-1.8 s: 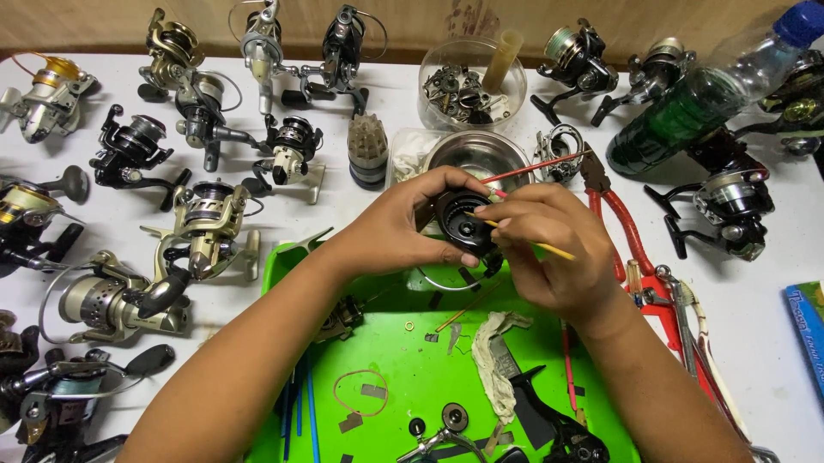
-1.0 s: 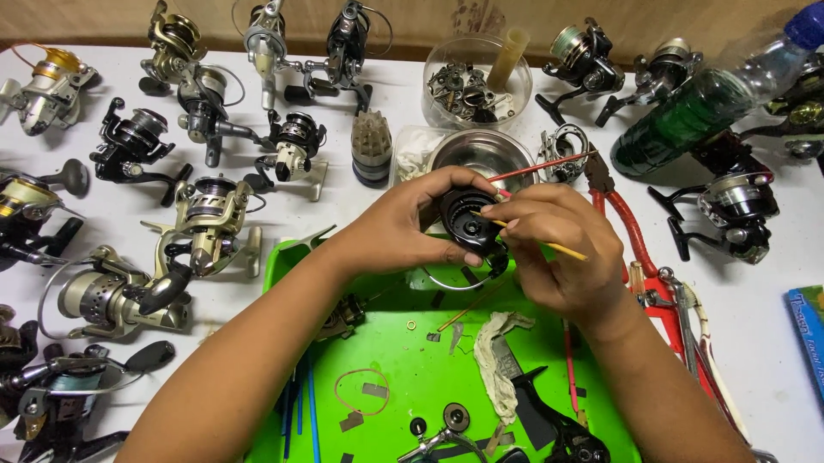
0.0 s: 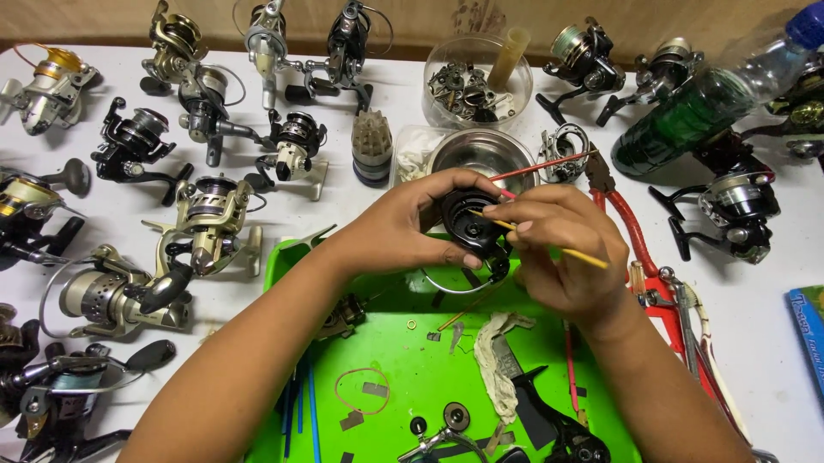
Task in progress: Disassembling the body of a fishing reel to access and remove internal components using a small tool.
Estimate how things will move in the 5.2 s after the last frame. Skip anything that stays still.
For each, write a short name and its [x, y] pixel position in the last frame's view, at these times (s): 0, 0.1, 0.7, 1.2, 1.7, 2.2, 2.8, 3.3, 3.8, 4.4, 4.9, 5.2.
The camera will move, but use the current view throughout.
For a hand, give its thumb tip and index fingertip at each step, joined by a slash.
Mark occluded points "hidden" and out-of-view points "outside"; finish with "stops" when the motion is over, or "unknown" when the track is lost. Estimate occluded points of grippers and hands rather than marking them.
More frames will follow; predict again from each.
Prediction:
thin yellow stick tool: [537, 238] [536, 238] [520, 239] [525, 250] [534, 250] [523, 253] [525, 254] [524, 250] [523, 253] [524, 245] [533, 249] [535, 252]
left hand: [479, 263]/[494, 183] [479, 264]/[498, 181] [482, 277]/[484, 178] [479, 275]/[480, 186] [474, 272]/[484, 185] [475, 275]/[486, 188] [475, 274]/[486, 186] [475, 275]/[494, 186] [473, 270]/[491, 181] [472, 265]/[492, 171] [485, 278]/[498, 169] [484, 276]/[498, 169]
right hand: [508, 227]/[520, 231] [507, 230]/[517, 234] [481, 220]/[487, 227] [489, 227]/[497, 238] [492, 229]/[504, 240] [487, 231]/[494, 246] [492, 232]/[496, 246] [490, 230]/[499, 245] [491, 229]/[495, 243] [491, 226]/[497, 238] [494, 225]/[502, 239] [495, 232]/[506, 244]

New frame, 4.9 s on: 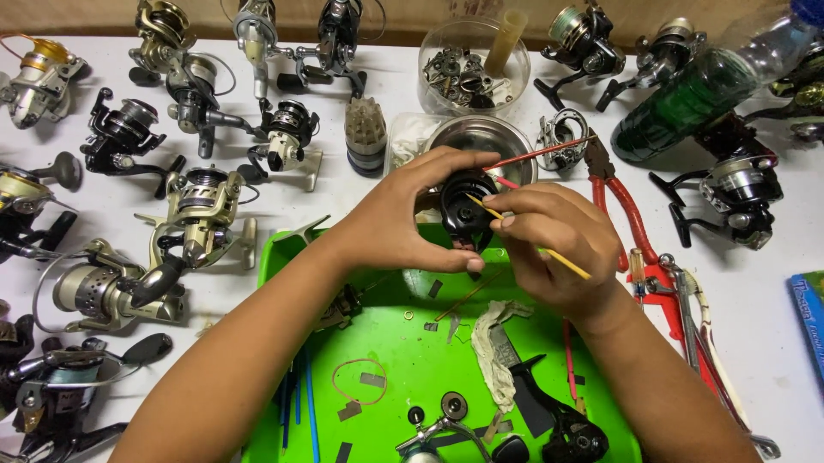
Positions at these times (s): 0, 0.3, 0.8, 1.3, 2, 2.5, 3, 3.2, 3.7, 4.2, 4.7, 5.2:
thin yellow stick tool: [528, 237] [530, 240] [521, 239] [529, 235] [537, 232] [541, 230] [533, 239] [530, 237] [553, 221] [544, 227] [543, 221] [542, 220]
left hand: [480, 267]/[493, 155] [479, 265]/[493, 155] [479, 269]/[497, 157] [473, 261]/[491, 149] [474, 268]/[496, 155] [473, 267]/[498, 156] [471, 264]/[498, 155] [471, 268]/[498, 158] [470, 265]/[500, 156] [468, 264]/[500, 157] [463, 248]/[482, 129] [480, 243]/[490, 145]
right hand: [488, 213]/[496, 226] [490, 220]/[501, 231] [486, 215]/[495, 229] [495, 215]/[500, 228] [496, 213]/[511, 226] [500, 215]/[516, 225] [493, 215]/[505, 229] [494, 218]/[507, 229] [508, 211]/[528, 216] [498, 217]/[519, 221] [503, 208]/[521, 211] [504, 208]/[520, 212]

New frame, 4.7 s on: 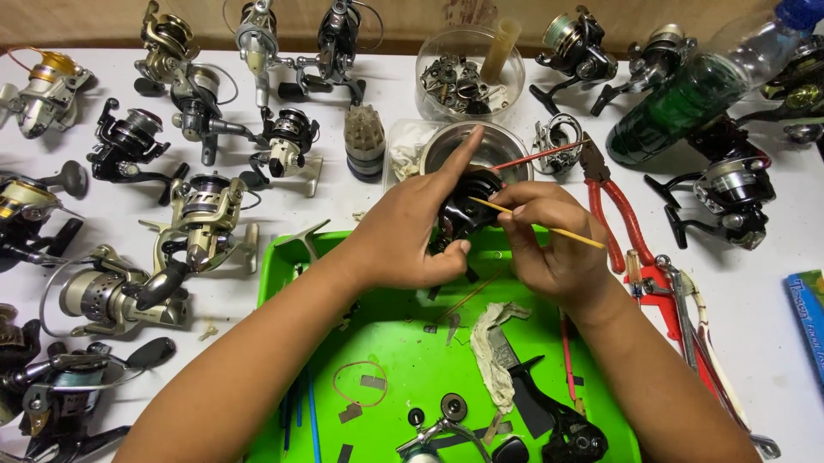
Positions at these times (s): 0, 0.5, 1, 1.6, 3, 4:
black fishing reel rotor: [469, 206] [467, 210] [466, 215] [465, 215] [461, 220] [458, 221]
thin yellow stick tool: [537, 223] [536, 221] [534, 225] [537, 225] [523, 236] [519, 241]
left hand: [460, 250]/[476, 134] [477, 245]/[485, 150] [481, 247]/[491, 170] [479, 247]/[489, 175] [478, 253]/[491, 183] [477, 254]/[493, 182]
right hand: [498, 211]/[516, 213] [499, 211]/[515, 214] [496, 213]/[514, 221] [505, 208]/[517, 220] [490, 221]/[502, 229] [485, 220]/[493, 231]

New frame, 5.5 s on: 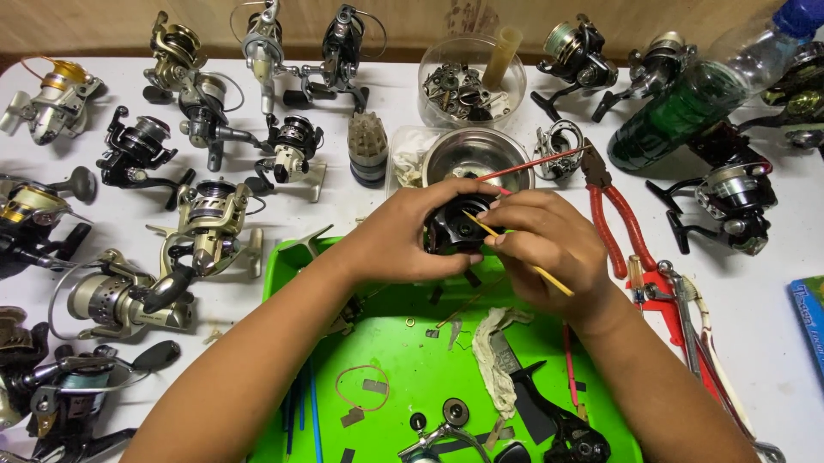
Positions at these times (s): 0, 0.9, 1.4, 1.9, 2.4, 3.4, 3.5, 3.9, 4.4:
thin yellow stick tool: [518, 252] [519, 239] [521, 238] [519, 239] [529, 233] [517, 237] [511, 237] [523, 237] [514, 244]
right hand: [487, 233]/[493, 243] [487, 220]/[495, 233] [489, 215]/[496, 228] [485, 217]/[493, 232] [492, 218]/[507, 228] [484, 219]/[492, 229] [482, 220]/[490, 231] [487, 220]/[501, 232] [480, 224]/[488, 238]

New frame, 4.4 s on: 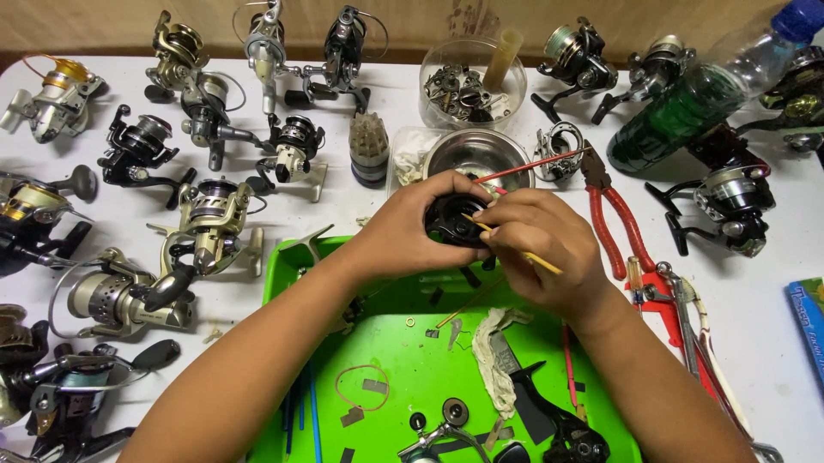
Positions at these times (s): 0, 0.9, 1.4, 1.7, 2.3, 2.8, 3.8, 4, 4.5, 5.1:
black fishing reel rotor: [457, 221] [459, 226] [458, 228] [458, 229] [459, 238] [463, 220] stops
thin yellow stick tool: [514, 244] [521, 242] [521, 249] [518, 249] [519, 252] [524, 237] [521, 229] [521, 232] [524, 234] [514, 238]
left hand: [481, 255]/[483, 198] [479, 263]/[485, 201] [481, 262]/[487, 199] [480, 261]/[486, 198] [480, 272]/[489, 210] [480, 256]/[484, 188] [490, 255]/[468, 182] stops
right hand: [481, 225]/[488, 238] [486, 228]/[498, 235] [484, 230]/[495, 240] [481, 232]/[491, 240] [483, 235]/[495, 250] [487, 223]/[501, 234] [487, 217]/[503, 225] [487, 217]/[500, 223] [487, 219]/[503, 226] [483, 225]/[495, 233]

